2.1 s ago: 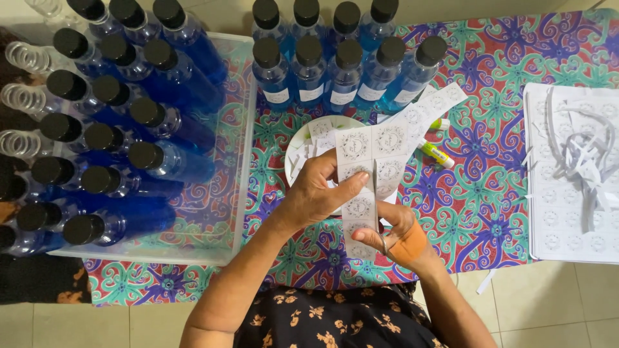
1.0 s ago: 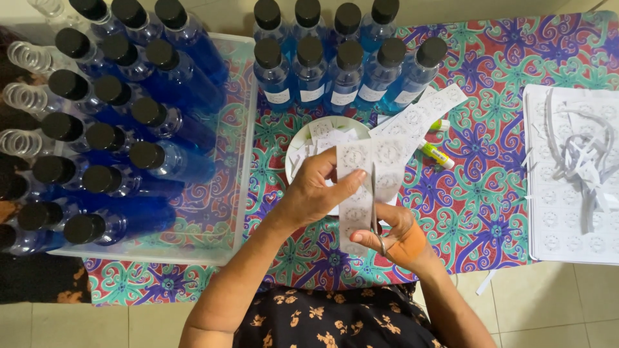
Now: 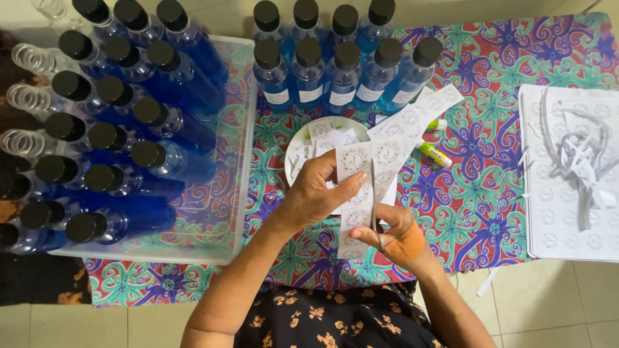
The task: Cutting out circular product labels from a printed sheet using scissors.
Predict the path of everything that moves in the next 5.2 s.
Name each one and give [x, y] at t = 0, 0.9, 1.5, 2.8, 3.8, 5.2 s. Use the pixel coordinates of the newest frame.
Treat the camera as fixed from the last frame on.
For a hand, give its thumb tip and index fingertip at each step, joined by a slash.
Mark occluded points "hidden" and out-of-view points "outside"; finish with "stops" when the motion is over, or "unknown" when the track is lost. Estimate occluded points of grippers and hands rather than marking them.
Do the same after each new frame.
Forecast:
metal scissors: [373, 205] [375, 200] [378, 198] [427, 173] stops
printed label strip: [355, 198] [355, 195] [360, 201] [331, 184] [324, 183] [322, 185]
left hand: [369, 176]/[364, 178] [366, 179]/[376, 153] [371, 190]/[380, 163] [325, 158]/[329, 158] [285, 146]/[303, 128] [286, 149]/[308, 130]
right hand: [351, 232]/[361, 231] [351, 229]/[355, 216] [351, 227]/[358, 221] [396, 190]/[390, 186] [403, 171]/[410, 170] [399, 174]/[407, 172]

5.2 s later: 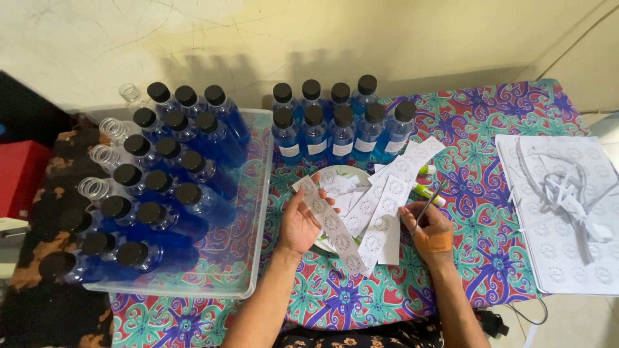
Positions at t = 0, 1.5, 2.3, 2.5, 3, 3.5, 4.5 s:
metal scissors: [427, 208] [430, 211] [451, 191] [453, 193] [382, 187] [443, 158] [393, 185]
printed label strip: [329, 222] [334, 224] [332, 222] [333, 220] [335, 244] [351, 196] [301, 169]
printed label strip: [381, 224] [381, 224] [421, 214] [405, 212] stops
curved printed label strip: [390, 181] [390, 181] [413, 176] [399, 174] stops
blank white paper strip: [391, 244] [391, 244] [439, 217] [433, 218] stops
left hand: [297, 190]/[315, 176] [301, 191]/[321, 177] [301, 193]/[322, 178] [302, 193]/[323, 180] [347, 219]/[349, 183] [307, 193]/[326, 175] [332, 168]/[337, 165]
right hand: [398, 212]/[405, 209] [408, 217]/[424, 222] [425, 197]/[439, 192] [431, 189]/[447, 185] [351, 215]/[361, 197] [400, 159]/[413, 159] [357, 188]/[365, 184]

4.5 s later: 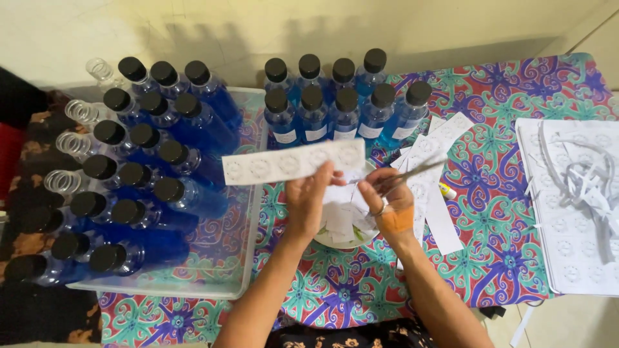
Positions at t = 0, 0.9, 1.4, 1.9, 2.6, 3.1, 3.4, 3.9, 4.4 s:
metal scissors: [399, 179] [351, 199] [352, 197] [353, 195] [353, 194] stops
printed label strip: [294, 162] [307, 170] [308, 169] [309, 168] [309, 169] [306, 169] [305, 168] [310, 171] [309, 171]
left hand: [330, 162]/[336, 158] [343, 169]/[342, 178] [346, 177]/[343, 166] [345, 185]/[347, 184] [345, 182]/[346, 175] [344, 175]/[344, 172] [345, 174]/[344, 168] [353, 179]/[347, 161] [354, 179]/[344, 155]
right hand: [358, 182]/[367, 177] [330, 228]/[333, 216] [333, 225]/[335, 216] [334, 223]/[337, 217] [334, 220]/[336, 215] [332, 219]/[335, 215] [332, 216]/[338, 217] stops

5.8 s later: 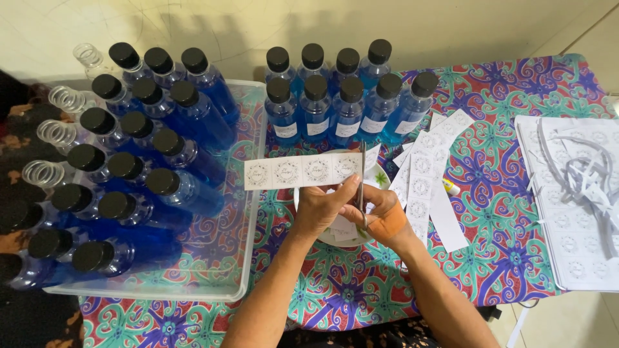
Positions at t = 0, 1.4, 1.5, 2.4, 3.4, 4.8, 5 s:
metal scissors: [363, 184] [413, 171] [419, 169] [357, 189] stops
printed label strip: [303, 171] [321, 170] [329, 162] [324, 158] stops
left hand: [361, 183]/[348, 156] [373, 188]/[370, 170] [355, 178]/[353, 160] [346, 171]/[332, 151] [349, 171]/[332, 146] stops
right hand: [341, 207]/[348, 209] [374, 177]/[374, 180] [381, 173]/[381, 177] [337, 220]/[337, 208] stops

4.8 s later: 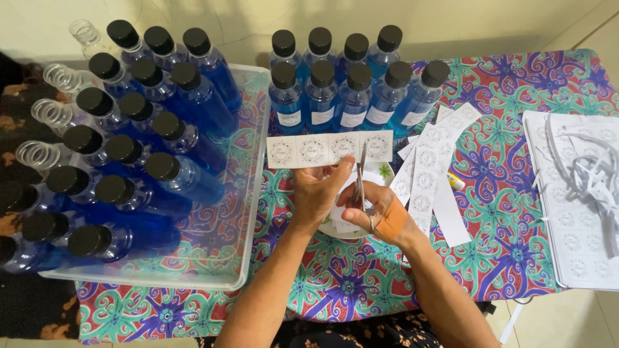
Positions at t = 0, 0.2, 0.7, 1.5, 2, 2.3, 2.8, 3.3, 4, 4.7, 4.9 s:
left hand: [354, 162]/[338, 134] [356, 162]/[341, 136] [357, 162]/[343, 136] [356, 163]/[343, 138] [355, 160]/[341, 135] [355, 161]/[340, 134] [352, 161]/[336, 135] [358, 164]/[339, 136] [363, 169]/[346, 140] [364, 174]/[352, 150] [359, 181]/[347, 158]
right hand: [339, 213]/[338, 201] [339, 214]/[338, 201] [339, 212]/[338, 200] [338, 211]/[338, 200] [337, 208]/[338, 202] [337, 208]/[340, 204] [337, 206]/[341, 205] [338, 205]/[342, 203] [341, 202]/[345, 204] [345, 199]/[349, 203] [345, 198]/[348, 202]

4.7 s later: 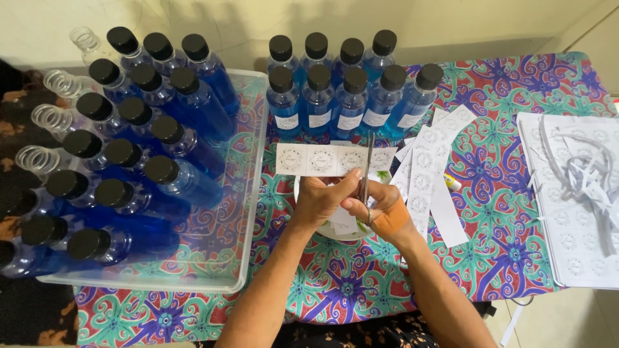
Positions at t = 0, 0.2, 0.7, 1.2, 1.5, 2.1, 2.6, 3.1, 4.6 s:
metal scissors: [367, 176] [366, 176] [369, 172] [406, 168] [410, 167] [411, 167] [400, 172] [351, 214] [484, 190]
printed label strip: [323, 160] [322, 160] [315, 163] [330, 161] [338, 163] [335, 158] [322, 151] [302, 154] [294, 178]
yellow-green glue stick: [451, 182] [451, 182] [451, 182] [451, 182] [451, 182] [451, 182] [451, 182] [451, 182] [461, 169]
left hand: [360, 176]/[348, 152] [356, 183]/[344, 160] [354, 174]/[347, 149] [373, 177]/[361, 142] [374, 181]/[367, 147] [345, 167]/[343, 144] [331, 156]/[327, 131] [311, 157]/[300, 133] [301, 180]/[294, 160]
right hand: [342, 201]/[347, 205] [342, 200]/[345, 204] [341, 198]/[345, 197] [369, 175]/[367, 167] [373, 174]/[372, 174] [374, 172]/[374, 173] [358, 179]/[362, 177] [321, 215]/[331, 214] [473, 186]/[480, 179]

